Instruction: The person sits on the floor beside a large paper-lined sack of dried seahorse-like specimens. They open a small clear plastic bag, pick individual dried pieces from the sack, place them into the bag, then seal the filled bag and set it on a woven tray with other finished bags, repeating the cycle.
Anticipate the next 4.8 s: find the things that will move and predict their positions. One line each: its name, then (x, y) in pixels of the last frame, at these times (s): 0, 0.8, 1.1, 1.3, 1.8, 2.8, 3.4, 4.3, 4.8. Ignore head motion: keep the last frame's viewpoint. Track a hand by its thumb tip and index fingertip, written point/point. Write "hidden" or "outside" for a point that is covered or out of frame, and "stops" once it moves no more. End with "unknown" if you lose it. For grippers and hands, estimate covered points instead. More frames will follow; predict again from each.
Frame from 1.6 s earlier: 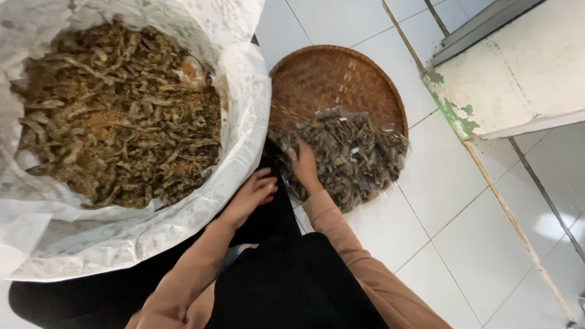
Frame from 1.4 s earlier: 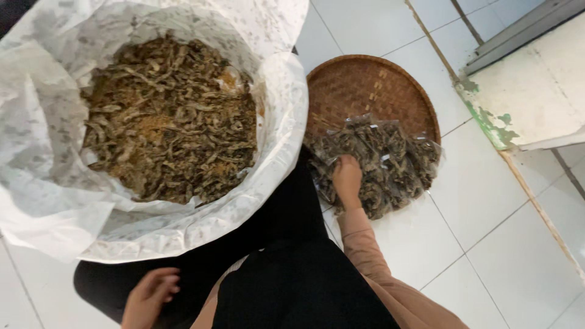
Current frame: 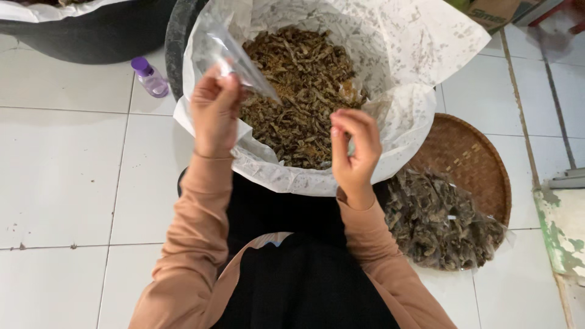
small clear plastic bag with label: (238, 62) (355, 63) (330, 52) (307, 58) (272, 66) (269, 61) (284, 66) (266, 60) (252, 59)
handful of dried pieces: hidden hidden hidden hidden hidden (315, 84) (317, 12) (272, 35) (246, 53)
left hand: (231, 81)/(226, 70) (347, 141)/(340, 128) (326, 47)/(307, 18) (290, 35)/(279, 13) (224, 49)/(245, 56) (228, 64)/(251, 64) (248, 68)/(273, 65) (239, 62)/(262, 53) (224, 51)/(246, 42)
right hand: (334, 124)/(333, 115) (348, 97)/(354, 61) (316, 36)/outside (290, 65)/(284, 31) (229, 94)/(232, 78) (305, 105)/(308, 86) (309, 36)/(323, 1) (300, 45)/(296, 26) (331, 62)/(330, 55)

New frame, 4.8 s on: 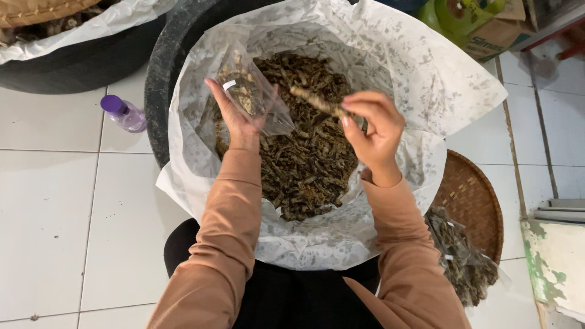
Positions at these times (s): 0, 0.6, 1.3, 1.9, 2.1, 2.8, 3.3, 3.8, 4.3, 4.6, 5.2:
small clear plastic bag with label: (247, 91) (269, 84) (275, 92) (287, 94) (281, 93) (284, 88) (477, 162) (406, 219) (418, 227) hidden hidden
handful of dried pieces: (239, 84) (260, 78) (263, 97) hidden hidden hidden hidden hidden hidden hidden hidden
left hand: (214, 83)/(240, 71) (241, 75)/(251, 70) (236, 86)/(254, 83) (253, 95)/(275, 89) (245, 98)/(267, 90) (262, 89)/(288, 84) (469, 183)/(442, 161) (83, 226)/(78, 233) (168, 292)/(171, 287) (82, 259)/(74, 249) (255, 99)/(242, 98)
right hand: (343, 117)/(343, 110) (292, 99)/(290, 93) (307, 183)/(294, 168) (303, 96)/(309, 75) (303, 104)/(298, 80) (308, 134)/(302, 112) (459, 190)/(505, 173) (398, 216)/(416, 214) (449, 214)/(465, 207) (428, 183)/(442, 169) (364, 217)/(373, 202)

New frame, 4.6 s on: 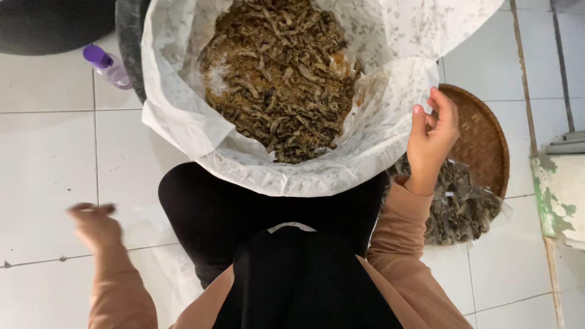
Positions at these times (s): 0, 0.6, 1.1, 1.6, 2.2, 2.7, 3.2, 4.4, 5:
small clear plastic bag with label: hidden (256, 42) (311, 38) (312, 34) (337, 43) (376, 75) (252, 43) (273, 46) (270, 38)
handful of dried pieces: hidden hidden hidden hidden hidden hidden hidden (351, 30) (309, 12)
left hand: (96, 213)/(87, 203) (227, 27)/(214, 27) (285, 48)/(269, 66) (304, 57)/(280, 76) (315, 98)/(307, 61) (340, 128)/(331, 65) unknown
right hand: (417, 107)/(431, 90) (338, 126)/(343, 107) (303, 125)/(287, 102) (318, 118)/(304, 95) (336, 107)/(339, 78) (363, 54)/(390, 13) (275, 83)/(264, 54) (350, 34)/(343, 20) outside

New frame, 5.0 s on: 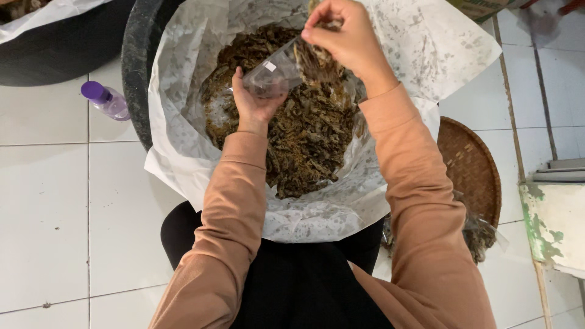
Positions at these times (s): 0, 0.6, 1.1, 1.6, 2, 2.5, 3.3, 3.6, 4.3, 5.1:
small clear plastic bag with label: (274, 71) (275, 64) (250, 60) (258, 63) (271, 62) (275, 69) (258, 65) (266, 62) (271, 69) (271, 76)
handful of dried pieces: (320, 59) (310, 36) (248, 76) (254, 80) (263, 82) hidden hidden hidden hidden hidden
handful of dried pieces: hidden hidden hidden hidden (357, 33) (295, 50) hidden hidden hidden hidden
handful of dried pieces: hidden hidden hidden hidden hidden hidden hidden (363, 54) (296, 67) hidden
left hand: (238, 70)/(261, 70) (232, 75)/(262, 72) (202, 75)/(230, 61) (208, 76)/(237, 65) (218, 73)/(249, 64) (226, 73)/(258, 65) (200, 76)/(229, 57) (212, 75)/(238, 58) (223, 73)/(243, 59) (236, 61)/(252, 54)
right hand: (304, 28)/(311, 22) (296, 31)/(307, 31) (272, 97)/(288, 74) (297, 184)/(279, 174) (349, 46)/(344, 34) (299, 54)/(291, 27) (318, 139)/(321, 115) (342, 66)/(355, 49) (306, 59)/(307, 50) (292, 90)/(291, 85)

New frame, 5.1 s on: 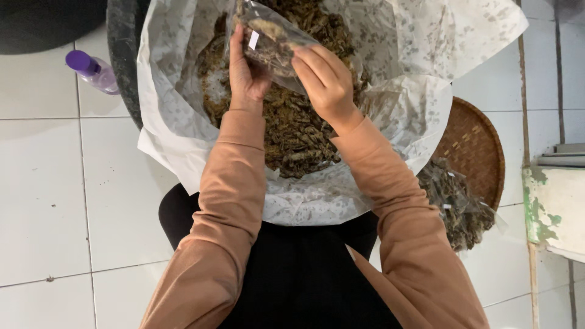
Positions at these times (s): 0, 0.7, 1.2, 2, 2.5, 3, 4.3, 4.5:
small clear plastic bag with label: (272, 46) (254, 35) (403, 100) (401, 162) (408, 171) hidden hidden hidden
left hand: (234, 28)/(252, 21) (208, 34)/(227, 17) (384, 84)/(393, 87) (308, 224)/(314, 225) (188, 268)/(178, 253) (179, 249)/(168, 215) (291, 92)/(285, 99) (314, 100)/(302, 95)
right hand: (296, 62)/(295, 56) (299, 126)/(299, 120) (420, 130)/(431, 131) (391, 156)/(414, 146) (432, 161)/(446, 157) (411, 136)/(426, 125) (313, 153)/(303, 132) (325, 145)/(325, 118)

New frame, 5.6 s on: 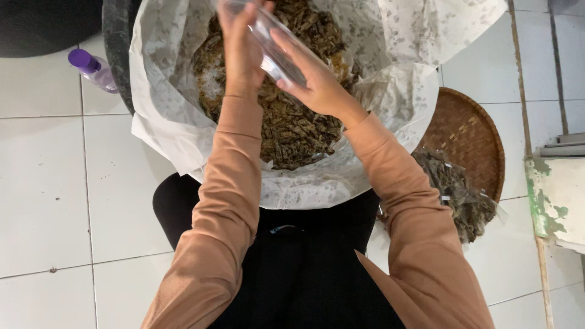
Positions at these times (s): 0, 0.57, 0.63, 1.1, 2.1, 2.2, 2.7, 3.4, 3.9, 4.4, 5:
small clear plastic bag with label: (270, 44) (260, 47) (260, 47) (273, 42) (257, 47) (249, 42) (241, 32) (253, 33) (269, 36) (261, 36) (263, 45)
handful of dried pieces: hidden hidden hidden outside (277, 9) (277, 13) (270, 16) (249, 51) (266, 52) hidden hidden
handful of dried pieces: hidden hidden hidden hidden hidden hidden hidden outside outside (285, 15) (282, 53)
left hand: (244, 16)/outside (214, 39)/(234, 37) (213, 42)/(234, 40) (227, 44)/(251, 41) (219, 57)/(241, 48) (212, 52)/(233, 43) (197, 47)/(223, 33) (213, 50)/(238, 36) (226, 43)/(250, 31) (213, 49)/(240, 32) (217, 38)/(235, 29)
right hand: (286, 77)/(287, 40) (297, 142)/(300, 115) (298, 139)/(299, 117) (325, 5)/outside (301, 28)/(291, 19) (307, 5)/outside (253, 60)/(281, 50) outside (300, 7)/outside (282, 48)/(283, 19) (300, 48)/(311, 46)

